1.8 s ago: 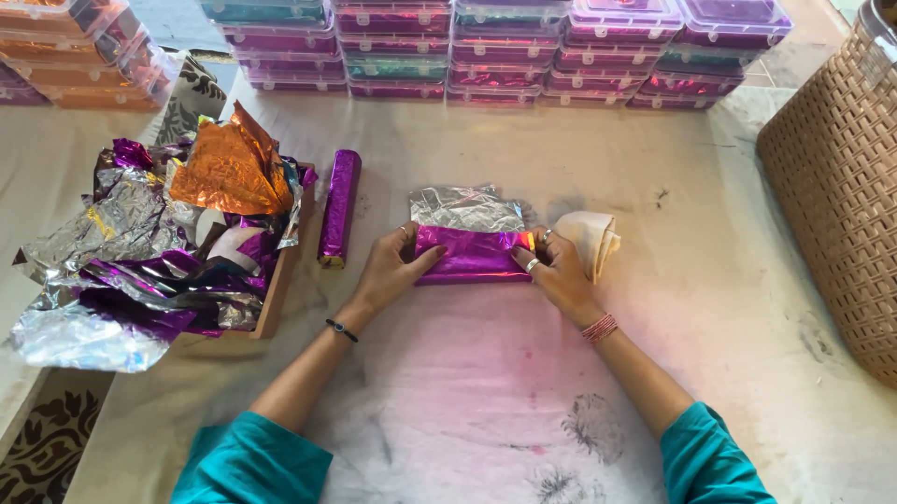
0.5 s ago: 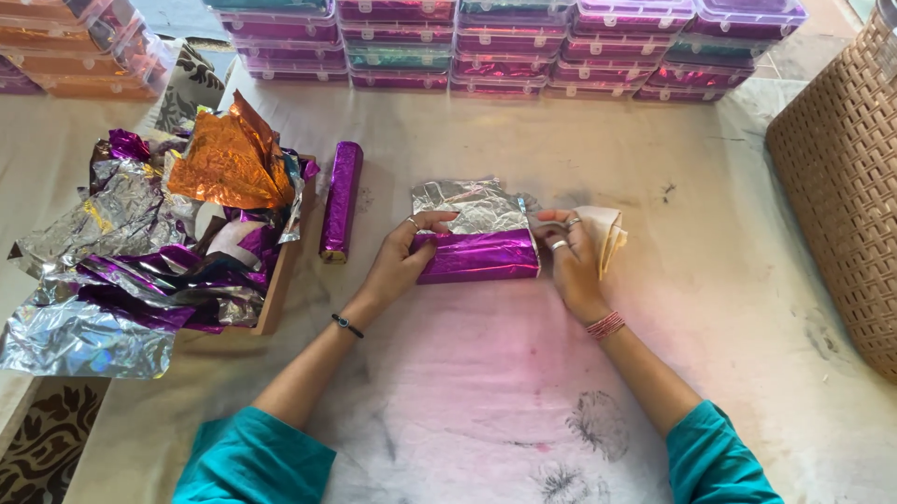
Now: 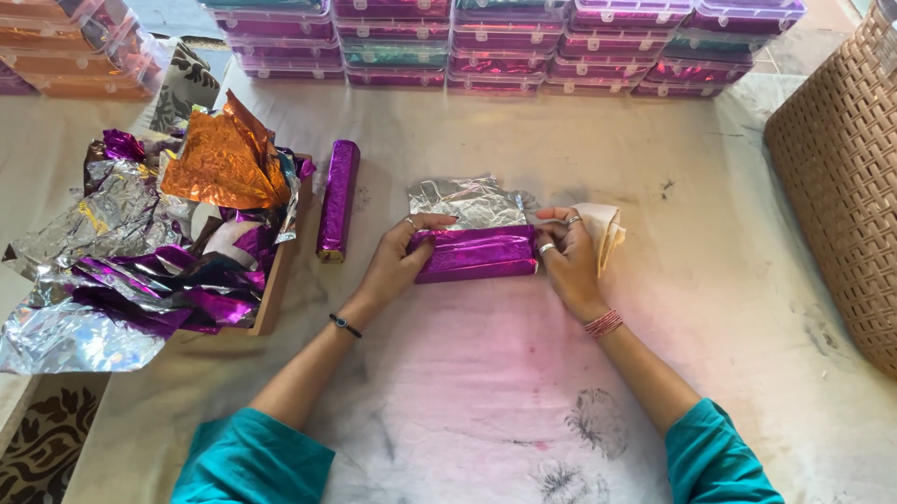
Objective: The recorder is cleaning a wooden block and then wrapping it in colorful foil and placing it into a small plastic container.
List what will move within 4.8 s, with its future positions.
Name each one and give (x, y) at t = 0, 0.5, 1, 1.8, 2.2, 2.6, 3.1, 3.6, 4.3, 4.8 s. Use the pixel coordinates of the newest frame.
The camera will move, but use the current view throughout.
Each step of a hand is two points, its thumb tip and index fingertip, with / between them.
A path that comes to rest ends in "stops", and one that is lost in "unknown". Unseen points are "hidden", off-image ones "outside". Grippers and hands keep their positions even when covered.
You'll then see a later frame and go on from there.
left hand: (431, 243)/(452, 223) (429, 244)/(451, 224) (429, 244)/(437, 237) (474, 279)/(458, 250) (472, 273)/(450, 244) (470, 274)/(449, 245) (471, 269)/(452, 246) (471, 286)/(443, 236) (468, 284)/(443, 240) (475, 282)/(467, 252)
right hand: (539, 233)/(540, 217) (483, 282)/(480, 244) (485, 286)/(489, 250) (494, 278)/(495, 254) (495, 272)/(506, 246) (496, 273)/(509, 251) (489, 290)/(497, 250) (494, 283)/(501, 246) (496, 285)/(505, 249) (511, 235)/(528, 211)

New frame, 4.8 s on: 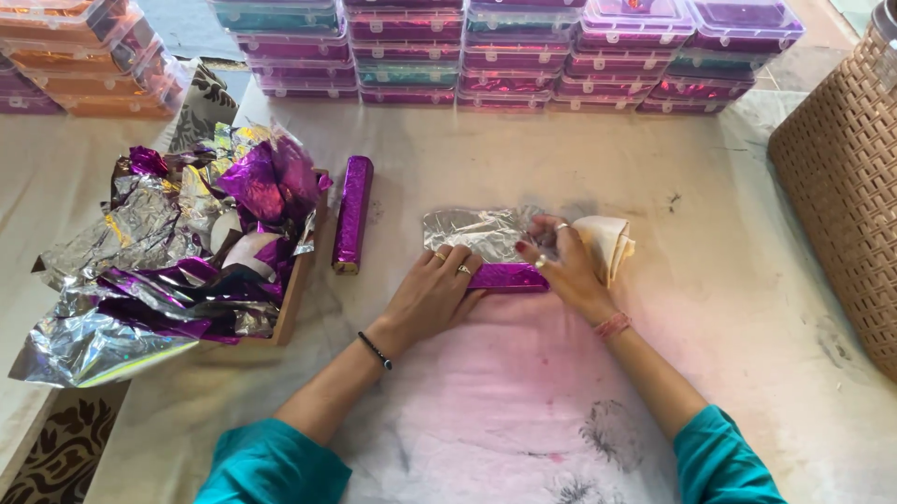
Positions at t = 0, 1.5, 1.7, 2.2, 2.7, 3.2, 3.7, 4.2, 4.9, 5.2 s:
left hand: (483, 293)/(475, 262) (492, 308)/(483, 273) (492, 308)/(483, 274) (491, 297)/(480, 264) (480, 286)/(448, 241) (462, 290)/(471, 266) (461, 275)/(470, 266) (462, 268)/(472, 259) (474, 292)/(481, 258) (472, 288)/(474, 259)
right hand: (518, 246)/(535, 221) (510, 240)/(518, 239) (510, 239)/(515, 239) (532, 272)/(520, 259) (518, 312)/(512, 289) (534, 309)/(521, 292) (523, 296)/(526, 274) (524, 295)/(520, 277) (539, 272)/(532, 262) (526, 290)/(531, 260)

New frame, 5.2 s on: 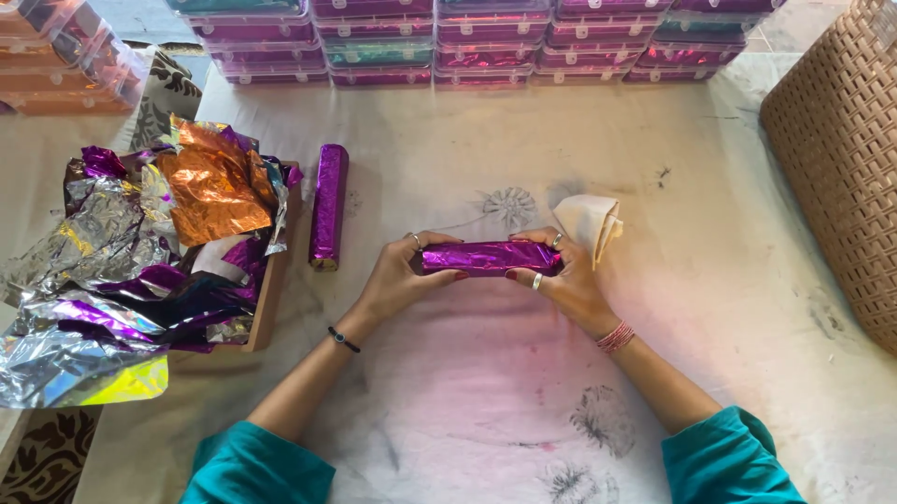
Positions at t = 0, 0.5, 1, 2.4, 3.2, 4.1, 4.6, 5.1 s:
purple foil-wrapped wooden block: (489, 258) (489, 262) (490, 261) (391, 213) (396, 208) (389, 215) stops
left hand: (456, 274)/(457, 245) (458, 273)/(459, 247) (455, 278)/(454, 248) (399, 238)/(371, 231) (398, 238)/(405, 198) (560, 434)/(579, 375) (566, 423)/(580, 371) (542, 376)/(520, 288)
right hand: (510, 273)/(514, 242) (510, 266)/(512, 249) (511, 258)/(514, 242) (530, 243)/(534, 224) (536, 241)/(540, 221) outside unknown

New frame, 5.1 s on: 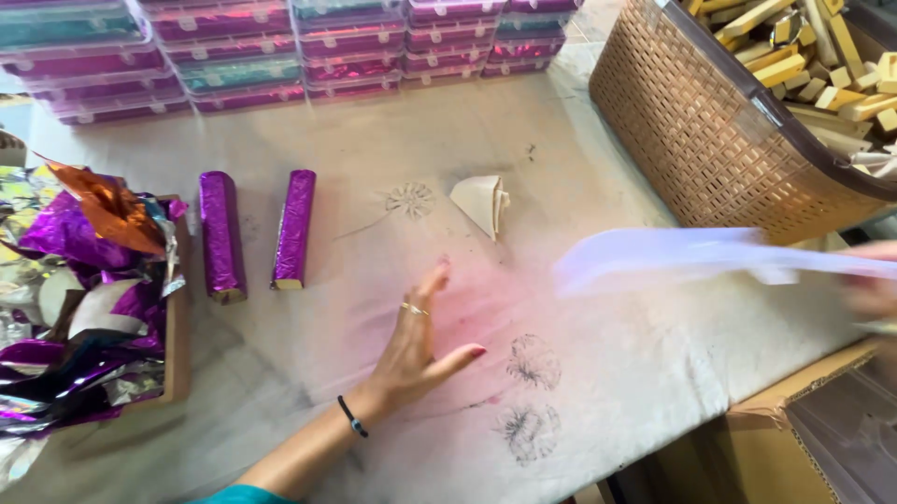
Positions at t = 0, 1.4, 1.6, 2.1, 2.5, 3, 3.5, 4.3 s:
cream wiping cloth: (481, 203) (448, 214) (449, 216) (452, 241) (465, 225) (460, 236) (476, 157) (425, 201)
clear hinged plastic container: (687, 266) (422, 231) (426, 233) (439, 249) (424, 242) (426, 244) (436, 243) (456, 250)
left hand: (480, 346)/(446, 271) (386, 244)/(396, 229) (391, 245)/(399, 230) (389, 247)/(407, 240) (372, 245)/(395, 237) (375, 245)/(397, 240) (407, 251)/(395, 226) (422, 273)/(412, 237)
right hand: (804, 287)/(806, 267) (442, 251)/(434, 241) (444, 262)/(434, 248) (456, 279)/(441, 270) (474, 260)/(466, 251) (468, 277)/(460, 269) (485, 201)/(490, 189) (429, 259)/(405, 233)

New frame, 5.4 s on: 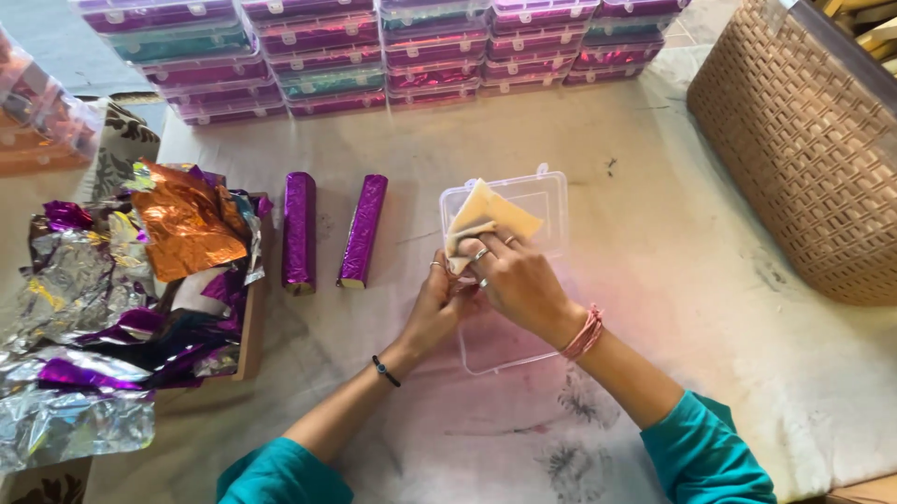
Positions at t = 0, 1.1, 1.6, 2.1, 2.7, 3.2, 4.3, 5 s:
cream wiping cloth: (486, 221) (603, 193) (463, 251) (473, 252) (469, 227) (467, 224) (480, 251) (573, 244)
clear hinged plastic container: (512, 270) (542, 174) (438, 240) (498, 266) (505, 279) (509, 283) (460, 264) (454, 234)
left hand: (470, 286)/(470, 254) (478, 283)/(440, 228) (414, 263)/(453, 242) (476, 310)/(491, 282) (477, 309)/(491, 286) (483, 318)/(499, 297) (445, 263)/(472, 242) (443, 261)/(452, 224)
right hand: (481, 260)/(476, 243) (578, 197)/(583, 180) (461, 297)/(448, 248) (483, 287)/(445, 267) (477, 277)/(444, 243) (469, 274)/(444, 241) (505, 294)/(503, 280) (571, 251)/(577, 226)

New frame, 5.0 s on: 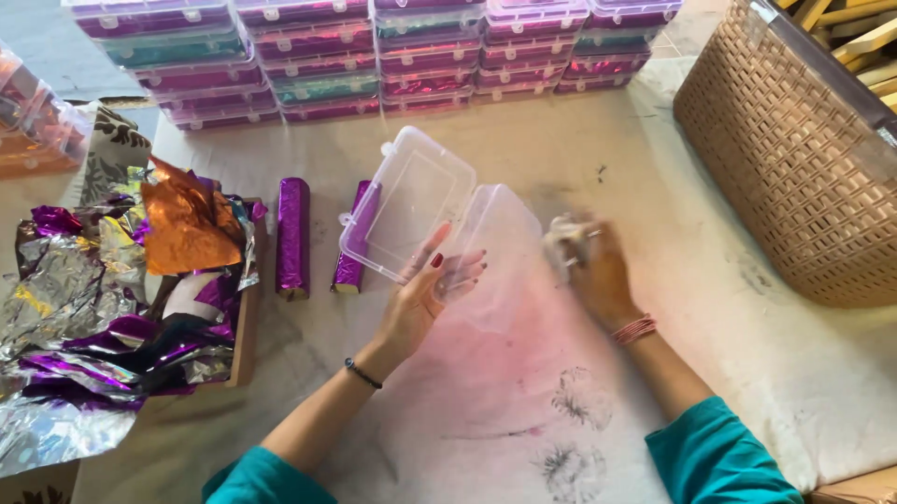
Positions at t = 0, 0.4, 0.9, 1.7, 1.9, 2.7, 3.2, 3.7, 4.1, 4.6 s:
purple foil-wrapped wooden block: (356, 237) (356, 237) (356, 237) (356, 237) (356, 237) (375, 232) (370, 218) (510, 228) (533, 237) (498, 226)
cream wiping cloth: (568, 242) (636, 243) stops
clear hinged plastic container: (451, 231) (481, 247) (477, 253) (490, 222) (495, 214) (484, 200) stops
left hand: (439, 260)/(448, 223) (480, 296)/(474, 248) (525, 343)/(494, 272) (498, 319)/(485, 268) (409, 249)/(374, 205) (362, 261)/(346, 216) (364, 249)/(330, 206) (460, 273)/(464, 235) (457, 284)/(476, 264) (470, 288)/(455, 266)
right hand: (566, 250)/(571, 224) (510, 316)/(532, 255) (506, 302)/(490, 266) (535, 225)/(531, 214) (534, 221)/(530, 209) (523, 222)/(545, 184) (517, 230)/(523, 203) (486, 251)/(464, 220) (511, 267)/(466, 234) (476, 261)/(462, 242)

